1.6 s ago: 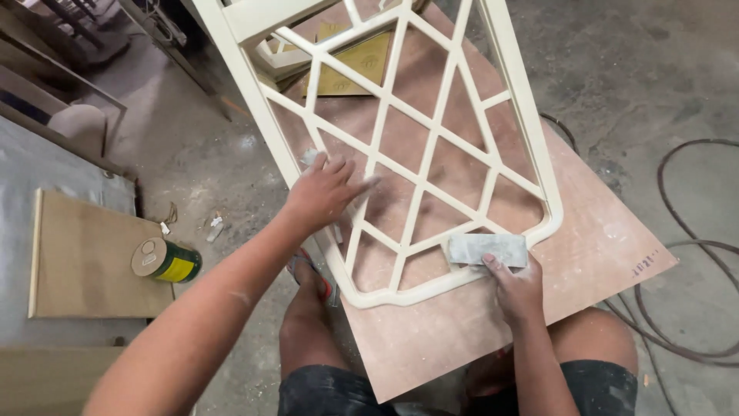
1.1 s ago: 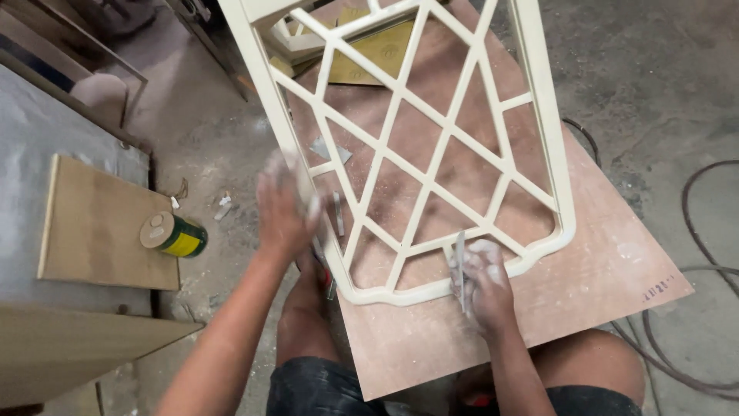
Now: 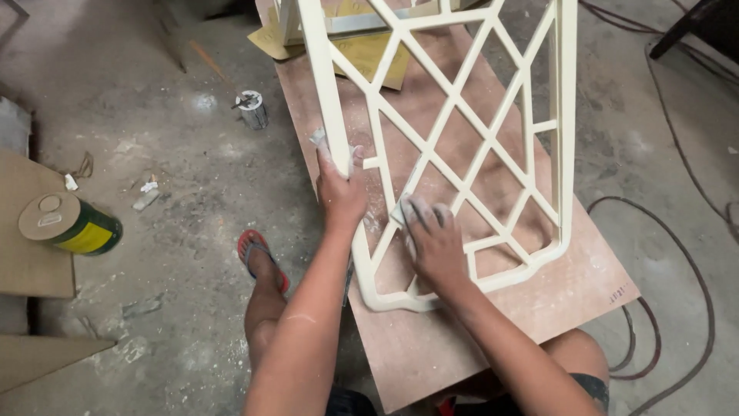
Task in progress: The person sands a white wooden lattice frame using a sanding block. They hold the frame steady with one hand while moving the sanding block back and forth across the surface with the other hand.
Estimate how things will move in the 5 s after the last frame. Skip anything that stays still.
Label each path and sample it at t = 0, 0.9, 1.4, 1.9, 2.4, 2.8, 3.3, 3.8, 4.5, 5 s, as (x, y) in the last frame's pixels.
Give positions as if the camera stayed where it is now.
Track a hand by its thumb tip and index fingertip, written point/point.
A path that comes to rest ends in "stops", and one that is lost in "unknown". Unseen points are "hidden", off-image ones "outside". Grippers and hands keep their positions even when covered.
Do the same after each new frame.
grey sanding block: (404, 217) (414, 209) (414, 221) (433, 191) (421, 213) (438, 175) (423, 203) (420, 201) (496, 217) (542, 260)
left hand: (359, 148)/(330, 140) (357, 150)/(329, 143) (358, 150)/(329, 142) (357, 150)/(330, 143) (359, 150)/(331, 140) (362, 151)/(333, 142) (362, 150)/(333, 142) (361, 151)/(333, 143) (390, 179)/(365, 144) (427, 267)/(420, 210)
right hand: (401, 227)/(405, 205) (410, 220)/(410, 212) (411, 235)/(411, 233) (423, 218)/(423, 216) (420, 230)/(414, 221) (426, 207)/(417, 196) (424, 219)/(414, 211) (407, 225)/(406, 218) (485, 230)/(484, 206) (528, 265)/(547, 265)

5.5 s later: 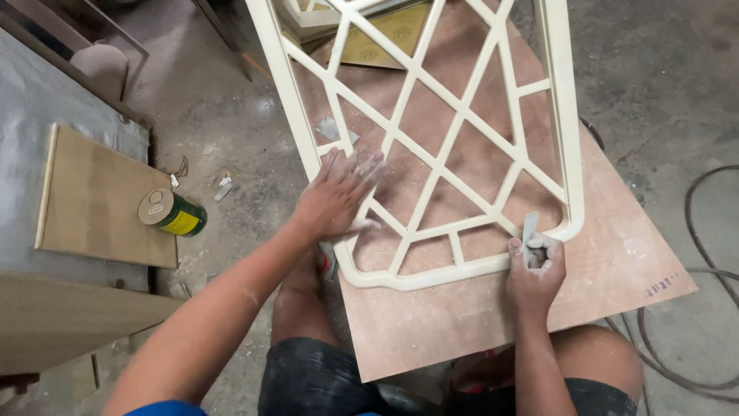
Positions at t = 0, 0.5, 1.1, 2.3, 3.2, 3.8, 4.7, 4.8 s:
grey sanding block: (529, 237) (520, 233) (389, 213) (386, 205) (373, 207) (386, 219) (387, 218) (383, 211)
left hand: (383, 231)/(387, 166) (397, 270)/(394, 219) (367, 218)/(365, 159) (359, 203)/(360, 160) (363, 214)/(361, 163) stops
right hand: (512, 240)/(530, 245) (504, 238)/(515, 238) (392, 227)/(387, 214) (377, 213)/(382, 215) (373, 217)/(374, 210) (385, 226)/(388, 216) stops

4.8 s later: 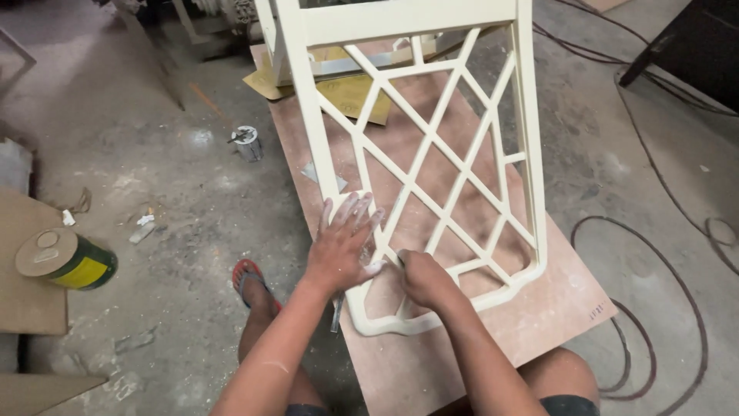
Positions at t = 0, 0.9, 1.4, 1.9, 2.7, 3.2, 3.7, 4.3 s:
grey sanding block: (401, 261) (512, 339) (472, 280) (394, 258) (409, 273) (394, 259) (394, 267) (382, 271)
left hand: (386, 266)/(386, 213) (383, 281)/(411, 265) (379, 208)/(371, 179) (378, 204)/(369, 172) stops
right hand: (409, 273)/(401, 270) (516, 323)/(509, 318) (476, 292)/(488, 297) (397, 281)/(393, 272) (407, 287)/(397, 273) (394, 280)/(387, 263) (390, 279)/(392, 256) (385, 289)/(385, 253)

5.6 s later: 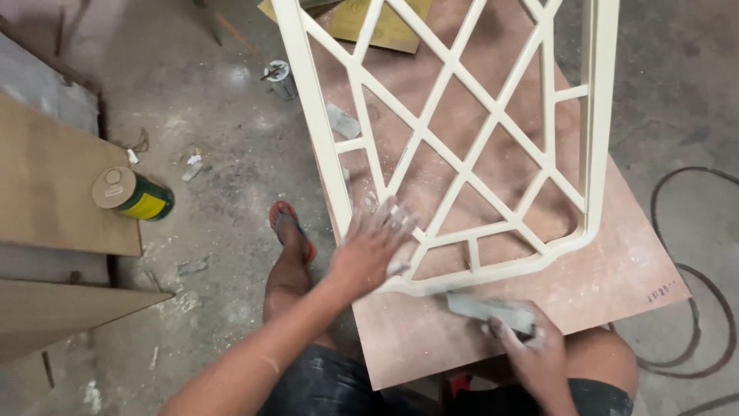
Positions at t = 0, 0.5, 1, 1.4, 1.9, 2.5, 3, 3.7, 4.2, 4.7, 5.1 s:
grey sanding block: (490, 312) (537, 336) (530, 306) (431, 219) (425, 221) (425, 225) (439, 217) (438, 224) (449, 184) (435, 213) (447, 182)
left hand: (415, 262)/(419, 214) (421, 268)/(416, 214) (430, 242)/(417, 181) (393, 197)/(379, 157) (387, 193)/(375, 156) (388, 194)/(375, 158) (391, 195)/(374, 156) (391, 196)/(375, 155) (391, 196)/(376, 155) (388, 195)/(373, 154) (383, 193)/(373, 156)
right hand: (493, 317)/(491, 309) (527, 331)/(517, 317) (524, 319)/(517, 291) (440, 239)/(430, 220) (436, 248)/(430, 233) (432, 251)/(429, 234) (459, 236)/(449, 231) (457, 247)/(436, 227) (452, 211)/(443, 197) (447, 236)/(433, 214) (447, 205)/(443, 190)

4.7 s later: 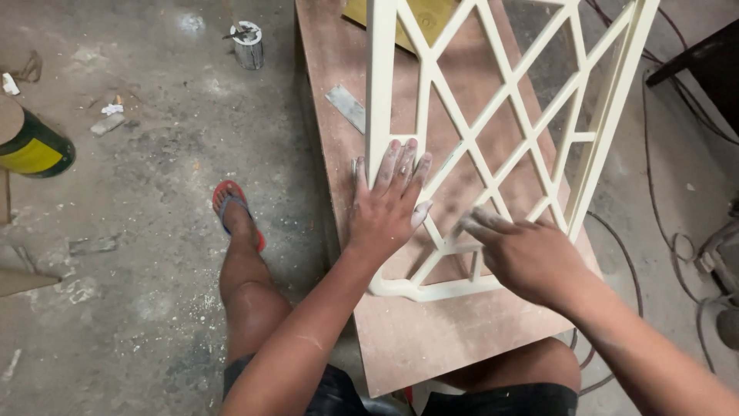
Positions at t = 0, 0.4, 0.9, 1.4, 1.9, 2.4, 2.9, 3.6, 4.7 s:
grey sanding block: (476, 224) (477, 196) (515, 211) (473, 198) (480, 203) (462, 233) (459, 233) (454, 231) (477, 202)
right hand: (490, 249)/(468, 225) (478, 218)/(466, 202) (514, 228)/(490, 213) (475, 222)/(464, 203) (484, 228)/(470, 211) (484, 253)/(473, 235) (478, 252)/(468, 241) (466, 248)/(465, 242) (472, 256)/(467, 249)

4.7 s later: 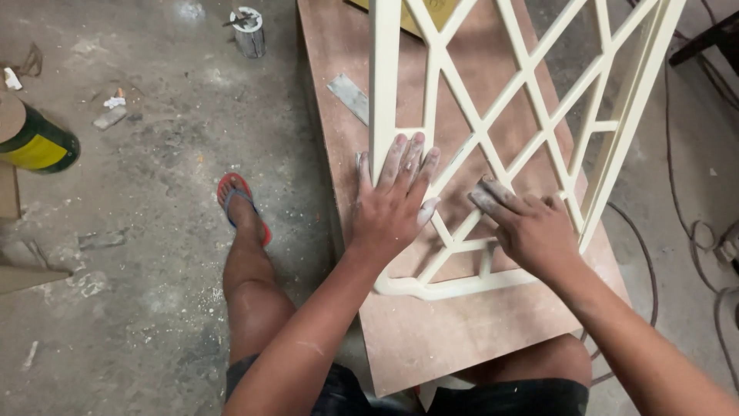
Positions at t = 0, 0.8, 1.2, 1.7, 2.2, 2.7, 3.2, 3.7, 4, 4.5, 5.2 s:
grey sanding block: (487, 199) (475, 237) (606, 283) (556, 256) (488, 207) (468, 220) (463, 223) (489, 207) (485, 209) (483, 237) (539, 341)
left hand: (438, 196)/(439, 153) (441, 199)/(440, 153) (521, 251)/(510, 196) (476, 294)/(475, 261) (426, 286)/(436, 278) (426, 289)/(438, 279) (427, 290)/(437, 281) (426, 286)/(433, 282) (429, 288)/(435, 282) (425, 288)/(430, 284) (413, 261)/(446, 221)
right hand: (482, 256)/(476, 248) (481, 259)/(476, 255) (590, 303)/(609, 286) (555, 252)/(554, 243) (491, 231)/(470, 205) (475, 242)/(456, 225) (482, 248)/(473, 251) (494, 231)/(468, 226) (480, 227)/(469, 205) (490, 249)/(480, 221) (529, 356)/(545, 365)

